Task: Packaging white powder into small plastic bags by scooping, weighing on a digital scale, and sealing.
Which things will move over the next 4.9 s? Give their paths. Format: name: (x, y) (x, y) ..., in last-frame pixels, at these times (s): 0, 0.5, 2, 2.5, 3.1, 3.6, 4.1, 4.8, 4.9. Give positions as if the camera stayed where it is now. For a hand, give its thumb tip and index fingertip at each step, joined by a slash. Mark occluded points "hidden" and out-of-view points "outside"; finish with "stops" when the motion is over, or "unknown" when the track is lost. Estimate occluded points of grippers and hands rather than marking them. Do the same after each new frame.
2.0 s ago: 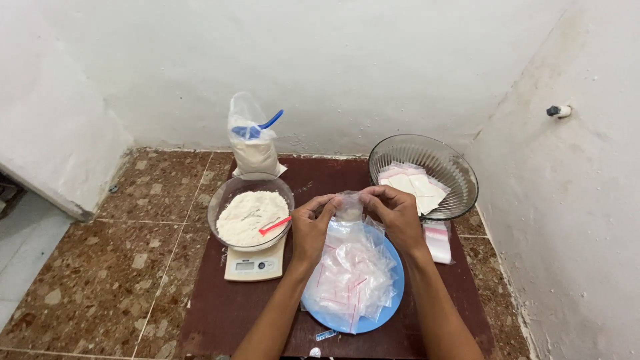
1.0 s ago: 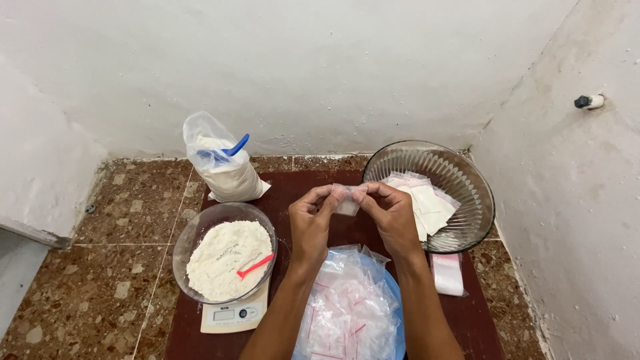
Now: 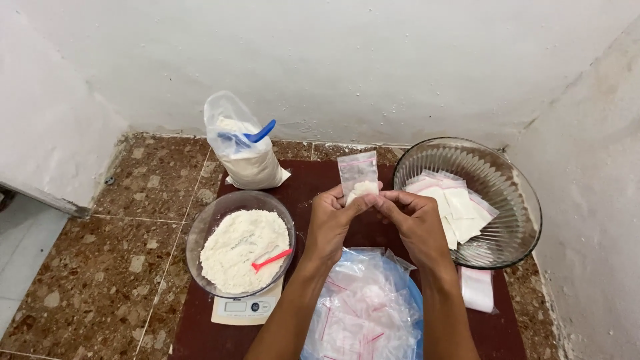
small zip bag of white powder: (359, 178) (360, 175) (362, 191) (374, 193) (371, 190) (373, 191) (376, 193) (380, 187) (383, 186)
left hand: (379, 195)/(372, 183) (371, 190)/(365, 178) (362, 191)/(357, 179) (364, 192)/(368, 179) (361, 188)/(352, 178) (366, 190)/(354, 182) (369, 193)/(357, 183) (383, 202)/(375, 187) (381, 202)/(377, 188)
right hand: (372, 198)/(369, 197) (371, 196)/(365, 196) (366, 210)/(363, 214) (366, 198)/(365, 186) (371, 192)/(367, 186) (383, 188)/(377, 180) (386, 190)/(378, 184) (393, 189)/(385, 183) (396, 186)/(386, 180)

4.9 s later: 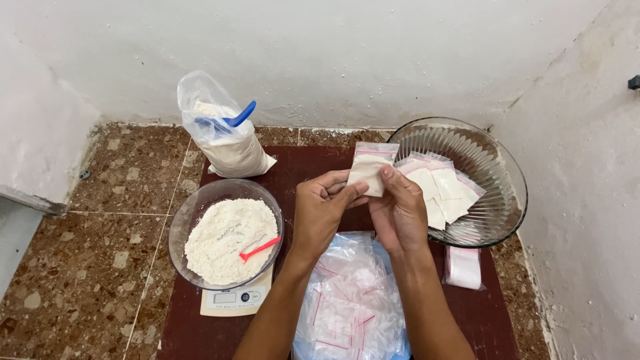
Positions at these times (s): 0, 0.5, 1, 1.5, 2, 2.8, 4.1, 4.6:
small zip bag of white powder: (371, 169) (370, 164) (367, 175) (359, 178) (360, 180) (367, 180) (357, 187) (356, 188)
left hand: (370, 185)/(365, 171) (368, 184)/(364, 169) (364, 189)/(360, 173) (354, 173)/(356, 168) (355, 170)/(352, 160) (373, 181)/(364, 168) (295, 171)/(358, 162) (338, 166)/(358, 163)
right hand: (384, 169)/(374, 163) (381, 174)/(372, 168) (390, 170)/(381, 164) (373, 174)/(364, 166) (367, 176)/(360, 171) (369, 178)/(358, 172) (368, 177)/(350, 175) (366, 175)/(346, 175)

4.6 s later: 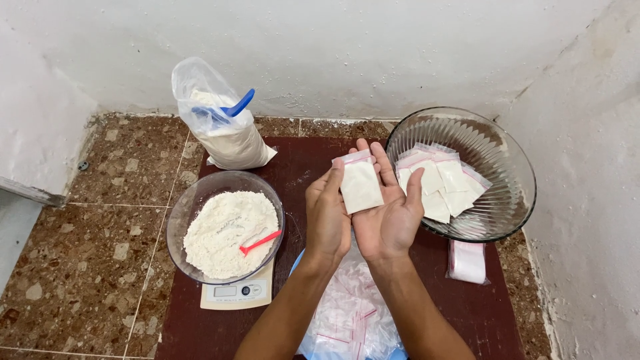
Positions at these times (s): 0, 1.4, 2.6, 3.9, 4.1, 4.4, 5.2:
small zip bag of white powder: (359, 181) (328, 173) (433, 168) hidden hidden hidden hidden
left hand: (341, 158)/(362, 155) (315, 148)/(330, 147) (324, 153)/(346, 148) (330, 231)/(349, 218) (319, 297)/(335, 282) (294, 350)/(304, 331) (296, 343)/(302, 313)
right hand: (370, 168)/(349, 168) (349, 171)/(333, 169) (439, 167)/(437, 162) (381, 297)/(376, 280) (359, 291)/(355, 273) (334, 258)/(329, 233) (337, 285)/(335, 281)

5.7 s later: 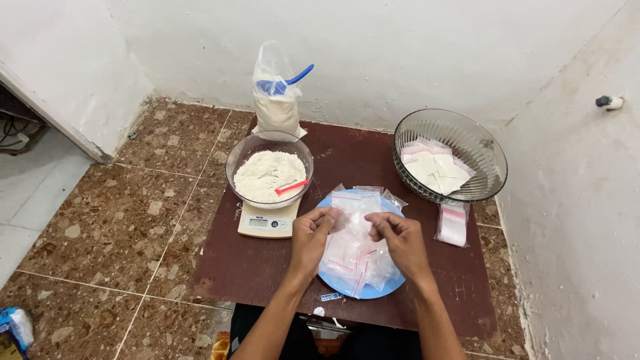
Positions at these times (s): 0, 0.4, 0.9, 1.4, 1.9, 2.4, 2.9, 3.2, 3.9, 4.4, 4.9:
small clear zip bag with red stripe: hidden (355, 211) (353, 212) (348, 222) (345, 222) (353, 213) (356, 212) (357, 214) (352, 218) (335, 211) (267, 148)
left hand: (334, 214)/(341, 211) (344, 218)/(348, 218) (338, 210)/(335, 204) (348, 218)/(345, 215) (343, 218)/(342, 225) (358, 220)/(348, 205) (364, 221)/(353, 197) (363, 225)/(353, 200) (360, 226)/(354, 207) (343, 219)/(336, 202) (284, 153)/(267, 131)
right hand: (372, 218)/(366, 221) (374, 207)/(365, 200) (366, 217)/(364, 216) (352, 225)/(352, 223) (347, 224)/(350, 223) (365, 210)/(367, 209) (362, 217)/(363, 214) (361, 218)/(362, 213) (356, 224)/(350, 217) (342, 216)/(337, 206) (344, 205)/(337, 198)

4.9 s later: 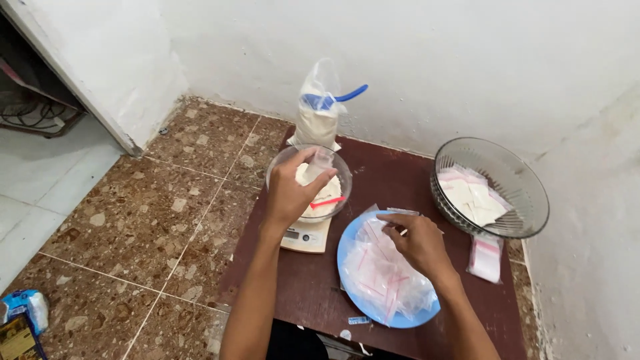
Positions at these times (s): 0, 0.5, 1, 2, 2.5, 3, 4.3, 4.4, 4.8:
small clear zip bag with red stripe: (320, 165) (318, 142) (310, 145) (312, 153) (310, 153) (295, 140) (306, 150) (306, 151) (299, 146)
small red plastic spoon: (327, 202) (327, 202) (321, 204) (352, 151) (329, 147) (323, 184) (342, 148) (333, 150) (335, 137)
left hand: (338, 172)/(321, 148) (325, 152)/(324, 127) (317, 156)/(320, 133) (317, 165)/(320, 144) (316, 162)/(318, 142) (303, 148)/(304, 129) (310, 163)/(311, 142) (311, 162)/(312, 143) (303, 157)/(304, 140)
right hand: (385, 229)/(378, 221) (341, 190)/(337, 185) (334, 201)/(335, 195) (369, 150)/(363, 153) (349, 150)/(347, 154) (339, 178)/(337, 182) (356, 142)/(352, 141) (344, 144)/(342, 142) (350, 136)/(351, 138)

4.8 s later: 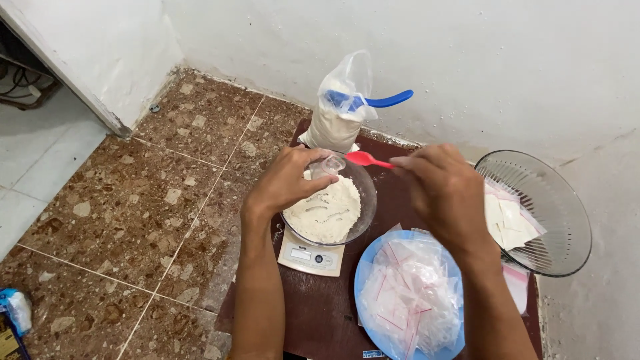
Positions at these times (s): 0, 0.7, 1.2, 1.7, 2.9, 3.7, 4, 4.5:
small clear zip bag with red stripe: (325, 167) (325, 166) (369, 207) (466, 293) (480, 333) (471, 317) (465, 305) (464, 302)
small red plastic spoon: (372, 161) (328, 230) (336, 233) stops
left hand: (331, 182)/(331, 158) (332, 179)/(332, 154) (371, 222)/(375, 194) (466, 310)/(467, 276) (478, 324)/(474, 319) (468, 327)/(456, 303) (466, 324)/(454, 296) (468, 324)/(453, 295)
right hand: (397, 168)/(398, 171) (348, 229)/(347, 227) (430, 244)/(428, 232) (482, 309)/(483, 306) (494, 331)/(491, 324) (509, 327)/(499, 312) (472, 329)/(463, 323) (475, 330)/(466, 327)

